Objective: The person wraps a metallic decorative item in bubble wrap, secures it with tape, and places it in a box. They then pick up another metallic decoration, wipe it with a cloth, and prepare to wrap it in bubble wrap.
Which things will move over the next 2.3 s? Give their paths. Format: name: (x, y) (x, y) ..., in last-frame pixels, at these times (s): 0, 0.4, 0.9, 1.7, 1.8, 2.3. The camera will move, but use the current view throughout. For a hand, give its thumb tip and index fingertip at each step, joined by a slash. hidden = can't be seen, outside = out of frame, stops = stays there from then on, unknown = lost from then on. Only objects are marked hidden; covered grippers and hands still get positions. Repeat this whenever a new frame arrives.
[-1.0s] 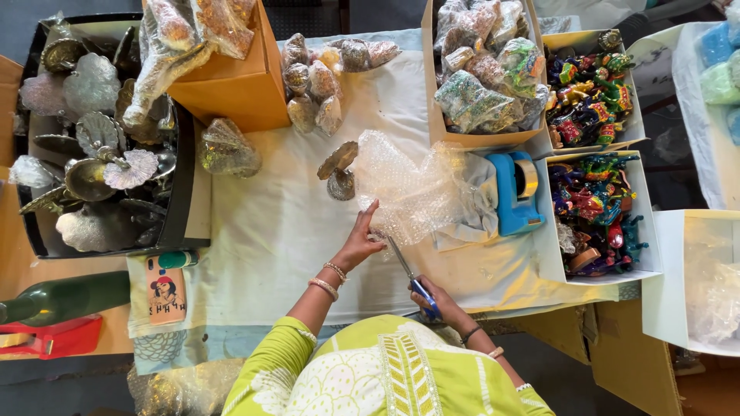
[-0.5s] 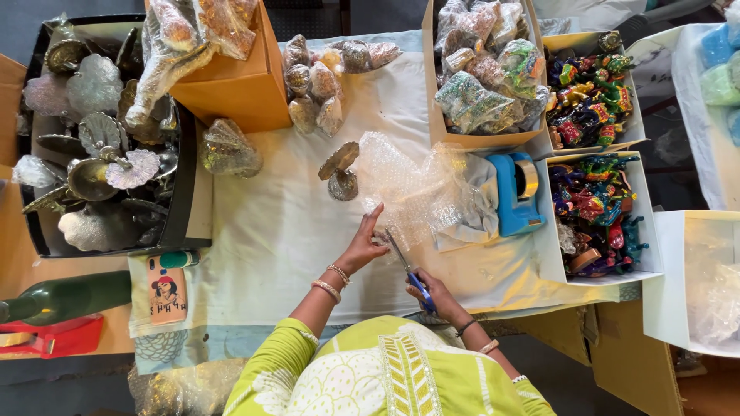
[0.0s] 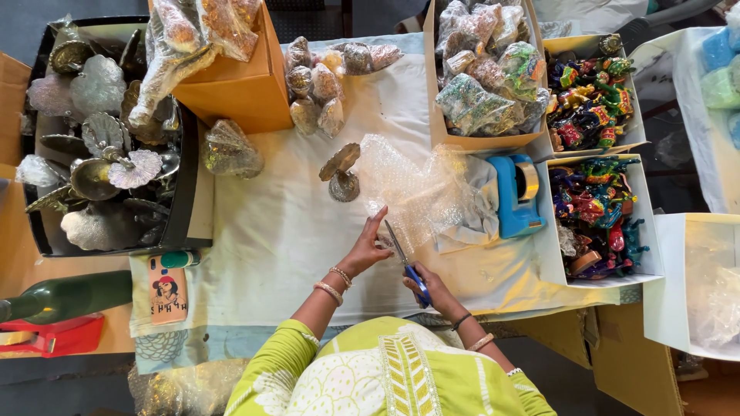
blue-handled scissors: (408, 268) (409, 267) (402, 253) (404, 252) (403, 248) (403, 244)
left hand: (392, 255)/(389, 206) (384, 228)/(381, 202) (391, 233)/(383, 197) (390, 231)/(380, 193) (391, 232)/(381, 193) (377, 210)/(376, 193)
right hand: (403, 278)/(406, 277) (406, 277)/(405, 276) (401, 262)/(399, 264) (403, 262)/(403, 265) (403, 258)/(401, 260) (402, 256)/(401, 254)

